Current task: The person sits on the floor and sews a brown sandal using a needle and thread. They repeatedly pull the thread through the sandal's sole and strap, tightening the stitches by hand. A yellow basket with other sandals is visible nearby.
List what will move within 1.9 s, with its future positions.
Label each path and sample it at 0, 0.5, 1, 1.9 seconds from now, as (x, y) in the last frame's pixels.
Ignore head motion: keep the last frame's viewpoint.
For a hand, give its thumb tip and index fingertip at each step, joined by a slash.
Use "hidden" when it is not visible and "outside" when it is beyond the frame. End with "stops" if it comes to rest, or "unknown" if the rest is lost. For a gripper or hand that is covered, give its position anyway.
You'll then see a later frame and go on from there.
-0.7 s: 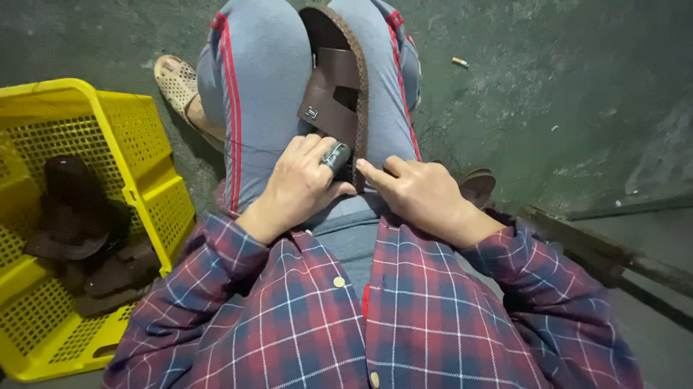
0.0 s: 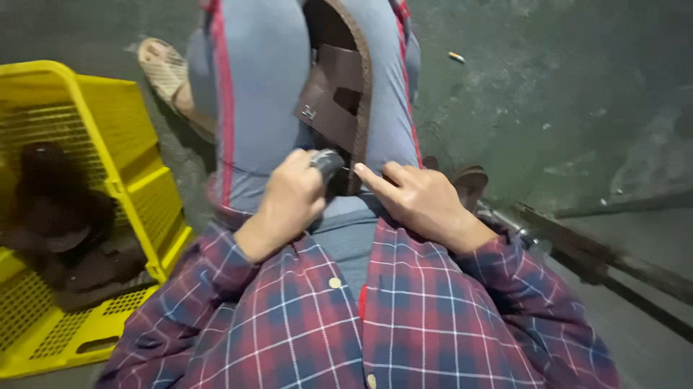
sewing needle with thread: (346, 169) (361, 181) (376, 193) hidden
left hand: (333, 177)/(326, 178) (346, 173)/(342, 156) (346, 192)/(332, 195) (332, 179)/(337, 175)
right hand: (381, 186)/(360, 172) (442, 199)/(401, 167) (388, 199)/(383, 190) (598, 96)/(578, 90)

